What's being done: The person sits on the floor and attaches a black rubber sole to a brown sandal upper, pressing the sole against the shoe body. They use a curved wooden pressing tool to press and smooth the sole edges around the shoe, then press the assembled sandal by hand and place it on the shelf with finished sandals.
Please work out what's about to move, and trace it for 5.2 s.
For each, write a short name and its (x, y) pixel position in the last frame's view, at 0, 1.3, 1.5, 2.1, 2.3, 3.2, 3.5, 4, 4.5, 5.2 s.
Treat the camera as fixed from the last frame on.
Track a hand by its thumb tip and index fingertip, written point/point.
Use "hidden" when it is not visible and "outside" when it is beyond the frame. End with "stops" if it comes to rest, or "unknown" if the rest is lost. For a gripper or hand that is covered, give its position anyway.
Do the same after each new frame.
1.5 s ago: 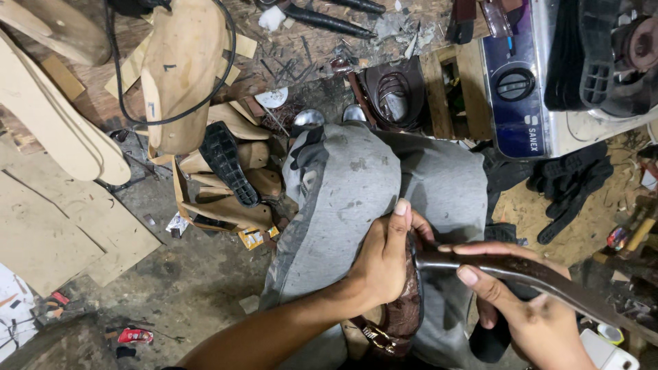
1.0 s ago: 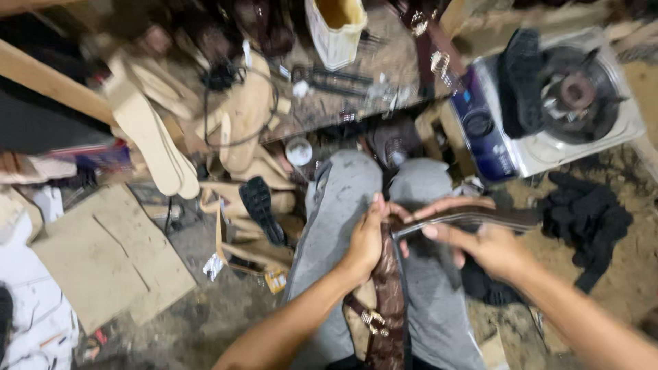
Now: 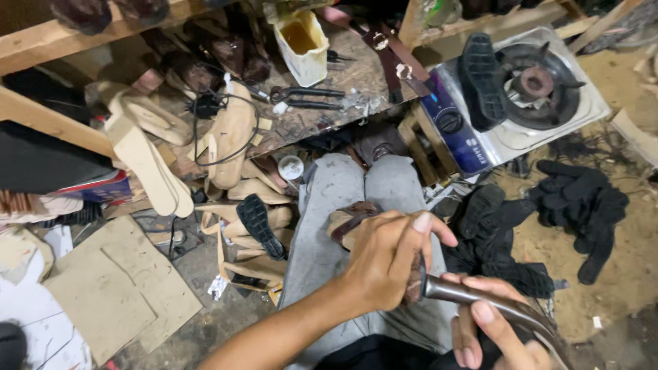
brown buckled shoe with black sole: (355, 226) (379, 271) (379, 267) (387, 285) (390, 290) (387, 281) (393, 294) (385, 299) (396, 288) (377, 283)
curved cobbler's hammer with black handle: (504, 306) outside outside (511, 333) (502, 305) (466, 239) (476, 273) (486, 290) (500, 282) (477, 253)
left hand: (419, 217)/(444, 242) (384, 274)/(392, 263) (381, 282)/(381, 266) (402, 310)/(376, 284) (404, 317)/(371, 291) (401, 299)/(384, 279) (381, 296)/(364, 270) (389, 242)/(391, 232) (404, 243)/(403, 235) (384, 262)/(376, 224)
right hand: (479, 310)/(470, 283) outside/(464, 347) outside/(465, 360) (462, 329)/(462, 315) (454, 310)/(454, 298) (422, 250)/(421, 236) (460, 272)/(443, 264) (452, 288)/(446, 275) (460, 279)/(459, 272) (458, 253)/(448, 244)

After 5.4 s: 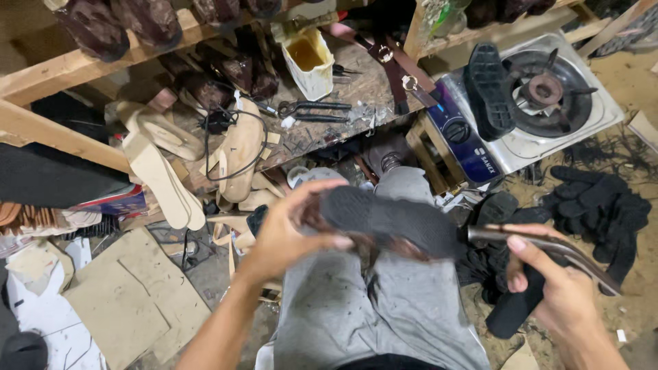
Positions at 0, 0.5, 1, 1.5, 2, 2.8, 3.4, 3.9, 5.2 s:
brown buckled shoe with black sole: (382, 224) (370, 213) (375, 218) (376, 212) (352, 192) (374, 192) (373, 192) (364, 195) (378, 188)
curved cobbler's hammer with black handle: (550, 247) (491, 247) (464, 204) (411, 188) (372, 185) (573, 295) (387, 209) (494, 264) (434, 254)
left hand: (343, 249)/(342, 191) (326, 200)/(314, 166) (340, 209)/(326, 187) (357, 210)/(338, 187) (328, 184)/(319, 173) (326, 188)/(316, 178) (323, 186)/(314, 176) (316, 195)/(307, 184) (353, 208)/(327, 170)
right hand: (515, 247)/(506, 232) (456, 247)/(459, 228) (447, 241)/(447, 217) (412, 230)/(408, 205) (378, 195)/(383, 175) (468, 293)/(451, 269) (381, 241)/(384, 228) (421, 254)/(427, 243) (392, 239)/(387, 227)

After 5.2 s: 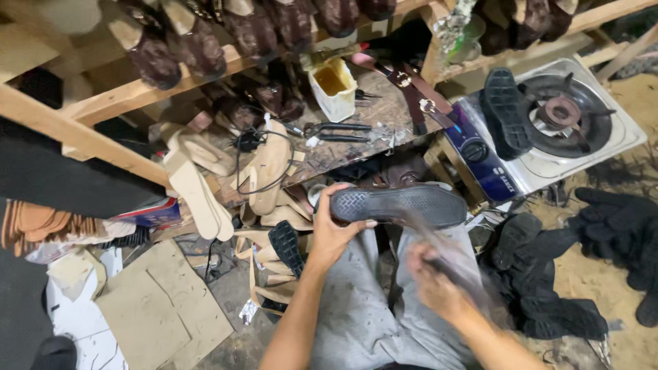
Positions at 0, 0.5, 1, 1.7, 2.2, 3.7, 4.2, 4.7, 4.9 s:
brown buckled shoe with black sole: (397, 206) (400, 206) (400, 202) (391, 221) (402, 232) (393, 236) (408, 243) (432, 234) (424, 240)
curved cobbler's hammer with black handle: (452, 262) (379, 232) (403, 223) (448, 358) outside stops
left hand: (372, 224)/(347, 187) (374, 224)/(348, 187) (370, 221)/(348, 185) (310, 211)/(333, 212) (311, 213)/(349, 203) (404, 260)/(387, 197) (421, 277)/(392, 210) (342, 258)/(337, 234) (339, 255)/(335, 230)
right hand: (411, 254)/(406, 243) (381, 251)/(385, 241) (394, 244)/(399, 235) (485, 356)/(479, 334) (457, 277)/(486, 238) (398, 283)/(411, 220) (399, 281)/(426, 214) (499, 226)/(486, 208) (497, 234)/(478, 216)

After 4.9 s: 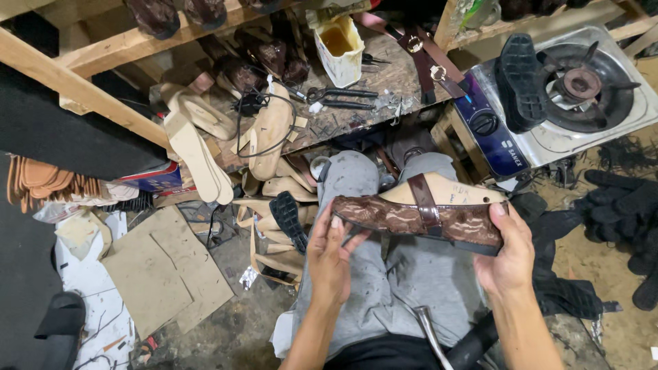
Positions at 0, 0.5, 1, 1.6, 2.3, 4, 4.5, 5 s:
brown buckled shoe with black sole: (424, 213) (422, 216) (423, 216) (484, 267) (427, 245) outside (93, 10) (93, 10)
left hand: (338, 224)/(335, 200) (334, 226)/(330, 203) (338, 230)/(332, 204) (474, 335)/(471, 290) (374, 212)/(379, 187) outside (227, 107)/(205, 87) (401, 248)/(391, 211)
right hand: (498, 209)/(480, 192) (498, 208)/(477, 190) (497, 210)/(479, 194) (498, 217)/(476, 213) (430, 236)/(409, 218) unknown

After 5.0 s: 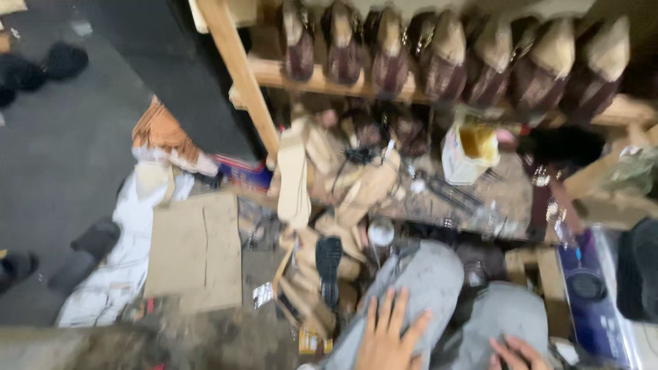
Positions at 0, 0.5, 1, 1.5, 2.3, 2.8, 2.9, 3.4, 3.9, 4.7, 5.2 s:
brown lasted shoe without sole: (365, 128) (365, 128) (365, 128) (365, 128) (316, 137) (292, 141) (305, 174) (434, 353) (426, 355) (433, 366) outside
left hand: (416, 357)/(425, 315) (403, 307)/(406, 306) (409, 332)/(416, 301) (323, 183)/(326, 168) (299, 70)/(295, 67) (272, 120)/(281, 119) (287, 159)/(295, 153) outside/(435, 309) (414, 336)/(427, 320) (424, 319)/(437, 316) (442, 332)/(444, 322)
right hand: (494, 359)/(498, 345) outside outside (441, 369)/(436, 363) (428, 361)/(425, 353) (431, 345)/(430, 329) (439, 344)/(438, 329) (459, 367)/(454, 341) (465, 352)/(454, 331) (474, 351)/(465, 331) (459, 346)/(456, 327)

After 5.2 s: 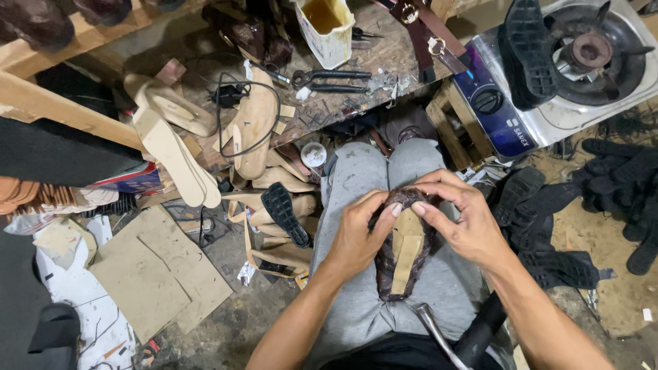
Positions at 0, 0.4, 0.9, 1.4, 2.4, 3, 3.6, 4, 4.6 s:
brown lasted shoe without sole: (402, 245) (403, 242) (394, 186) (401, 186) (400, 180) (402, 181) (398, 177) (395, 186) (429, 205)
left hand: (398, 207)/(397, 198) (401, 205)/(400, 197) (379, 138)/(375, 148) (386, 133)/(385, 146) (394, 128)/(386, 124) (393, 124)/(382, 122) (385, 126)/(375, 121) (383, 135)/(376, 128) (316, 188)/(318, 179)
right hand: (417, 208)/(409, 194) (409, 201)/(404, 191) (439, 210)/(427, 196) (394, 261)/(429, 206) (414, 260)/(424, 210) (393, 270)/(430, 206) (392, 259)/(421, 206) (407, 245)/(419, 210) (490, 218)/(477, 217)

